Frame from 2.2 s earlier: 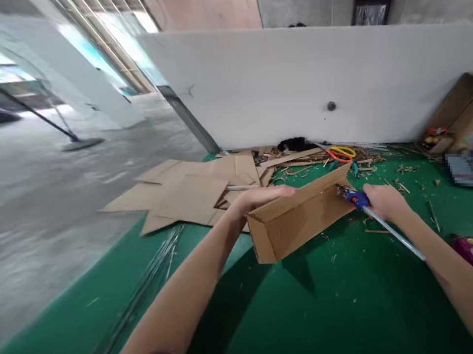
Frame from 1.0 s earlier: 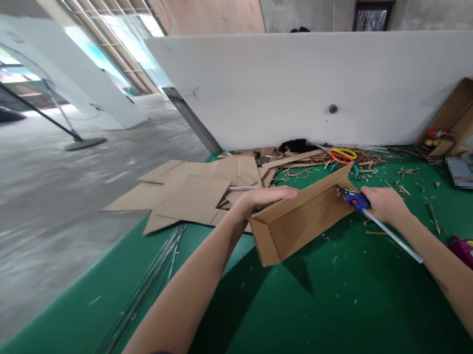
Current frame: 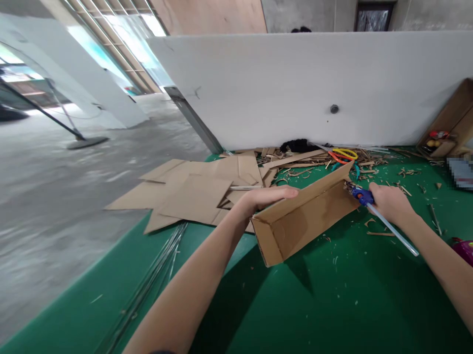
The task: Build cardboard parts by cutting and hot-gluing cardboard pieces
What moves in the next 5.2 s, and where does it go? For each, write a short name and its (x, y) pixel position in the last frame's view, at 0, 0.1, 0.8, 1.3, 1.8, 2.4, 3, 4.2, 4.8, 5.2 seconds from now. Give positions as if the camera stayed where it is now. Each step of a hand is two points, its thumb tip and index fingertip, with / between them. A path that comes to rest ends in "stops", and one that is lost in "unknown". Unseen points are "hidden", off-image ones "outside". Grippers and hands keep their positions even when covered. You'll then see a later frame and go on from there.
folded cardboard assembly with end panel: (304, 215) (304, 215) (305, 214) (305, 214) (305, 214) (310, 212) (315, 209) (321, 203) (327, 186) (329, 179)
blue hot glue gun: (365, 198) (360, 201) (355, 202) (367, 193) (351, 203) (332, 222) (322, 232) (313, 244) (322, 231) (329, 222)
left hand: (301, 194)/(307, 205) (302, 194)/(308, 205) (301, 192)/(311, 201) (301, 193)/(311, 200) (302, 191)/(312, 199) (306, 193)/(316, 200) (308, 192)/(319, 198) (310, 189)/(316, 188) (307, 184)/(313, 170) (306, 182)/(314, 164)
right hand: (368, 200)/(372, 196) (365, 203)/(369, 199) (360, 203)/(365, 199) (369, 195)/(376, 193) (355, 204)/(361, 201) (339, 223)/(343, 217) (331, 233)/(333, 225) (324, 243)/(325, 232) (326, 234)/(329, 226) (333, 229)/(330, 227)

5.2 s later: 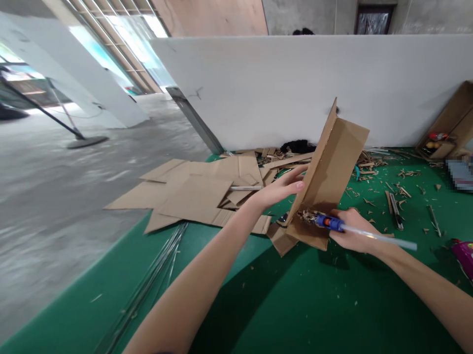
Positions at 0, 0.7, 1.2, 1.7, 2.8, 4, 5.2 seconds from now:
folded cardboard assembly with end panel: (329, 179) (329, 171) (326, 170) (324, 167) (322, 167) (319, 161) (326, 160)
blue hot glue gun: (329, 222) (332, 218) (331, 221) (329, 227) (324, 234) (366, 199) (363, 191)
left hand: (307, 183)/(315, 165) (305, 184)/(313, 162) (302, 184)/(310, 160) (301, 183)/(308, 159) (301, 182)/(307, 158) (306, 189)/(301, 157) (328, 200)/(307, 167)
right hand: (333, 229)/(330, 227) (334, 235)/(334, 235) (333, 239)/(337, 238) (334, 244)/(337, 242) (332, 246)/(332, 247) (375, 202)/(373, 194) (350, 198)/(353, 197)

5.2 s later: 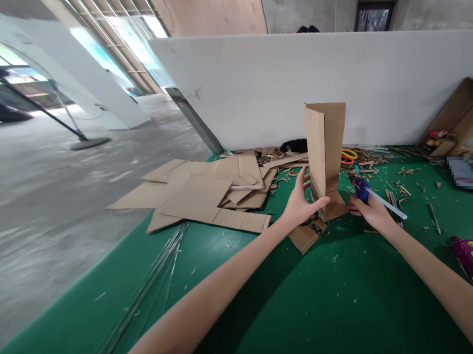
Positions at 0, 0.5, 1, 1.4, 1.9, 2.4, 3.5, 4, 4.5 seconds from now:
folded cardboard assembly with end panel: (325, 159) (326, 161) (323, 160) (322, 160) (320, 155) (312, 144) (271, 138) (258, 125) (263, 131)
blue hot glue gun: (362, 190) (361, 190) (360, 191) (364, 196) (370, 198) stops
small cardboard square, printed on one side: (307, 234) (307, 234) (307, 234) (307, 234) (310, 231) (280, 264) stops
left hand: (327, 199)/(306, 166) (327, 205)/(310, 170) (328, 204)/(310, 172) (328, 203)/(311, 173) (330, 197)/(312, 170) (327, 186)/(308, 164) (292, 157)/(288, 162) (256, 139)/(272, 146) (258, 140)/(274, 147)

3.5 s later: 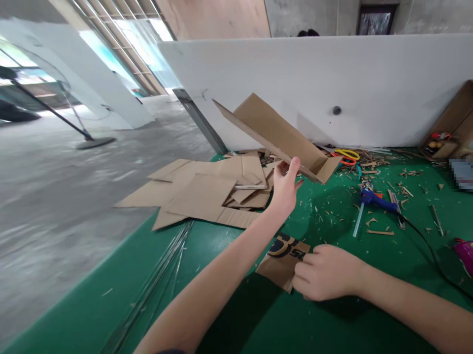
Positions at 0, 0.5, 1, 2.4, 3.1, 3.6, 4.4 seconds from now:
folded cardboard assembly with end panel: (277, 139) (265, 126) (269, 131) (279, 135) (279, 135) (280, 137) (286, 140)
left hand: (297, 157)/(293, 162) (263, 139)/(278, 146) (264, 140)/(280, 147) (277, 144)/(287, 152) (277, 145)/(288, 153) (278, 146)/(288, 153) (287, 149)/(293, 157)
right hand: (299, 281)/(305, 282) (310, 224)/(305, 231) (319, 210)/(315, 211) (316, 202)/(312, 205) (309, 196)/(308, 200) (313, 210)/(313, 214) (317, 210)/(314, 212)

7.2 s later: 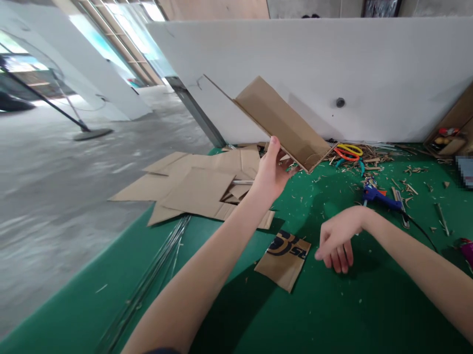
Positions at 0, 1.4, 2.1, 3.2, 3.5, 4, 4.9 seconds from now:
folded cardboard assembly with end panel: (281, 126) (266, 116) (268, 116) (256, 112) (256, 113) (274, 122) (285, 129)
small cardboard square, printed on one side: (284, 261) (261, 294) (328, 179) (301, 187) (307, 196) (318, 214) (318, 214)
left hand: (275, 136)/(286, 141) (264, 130)/(279, 137) (265, 129)/(279, 134) (249, 124)/(271, 132) (249, 124)/(268, 133) (268, 132)/(281, 140) (278, 139)/(290, 145)
right hand: (311, 251)/(328, 262) (255, 296)/(264, 257) (330, 183)/(327, 178) (307, 181)/(307, 180) (325, 171)/(316, 169) (379, 223)/(367, 218) (377, 210)/(370, 210)

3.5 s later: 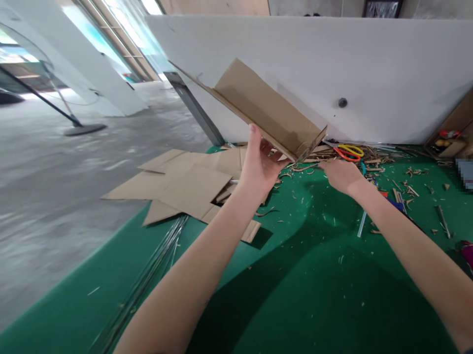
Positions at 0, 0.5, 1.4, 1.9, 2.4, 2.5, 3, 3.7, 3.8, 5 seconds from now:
folded cardboard assembly with end panel: (262, 112) (279, 122) (290, 128) (290, 128) (292, 129) (290, 130) (296, 138) (300, 140) (300, 140) (278, 126)
small cardboard square, printed on one side: (309, 197) (321, 216) stops
left hand: (254, 123)/(273, 133) (273, 131)/(285, 140) (283, 139)/(294, 145) (282, 138)/(293, 145) (283, 137)/(293, 146) (281, 137)/(293, 145) (277, 137)/(296, 148) (280, 138)/(300, 148) (280, 138)/(300, 148) (258, 131)/(281, 135)
right hand: (329, 172)/(319, 170) (383, 225)/(370, 220) (380, 212)/(373, 212) (362, 208)/(355, 210) (349, 176)/(343, 172) (342, 177)/(337, 166) (324, 173)/(326, 175) (342, 168)/(340, 152) (341, 165)/(339, 157) (432, 160)/(433, 158)

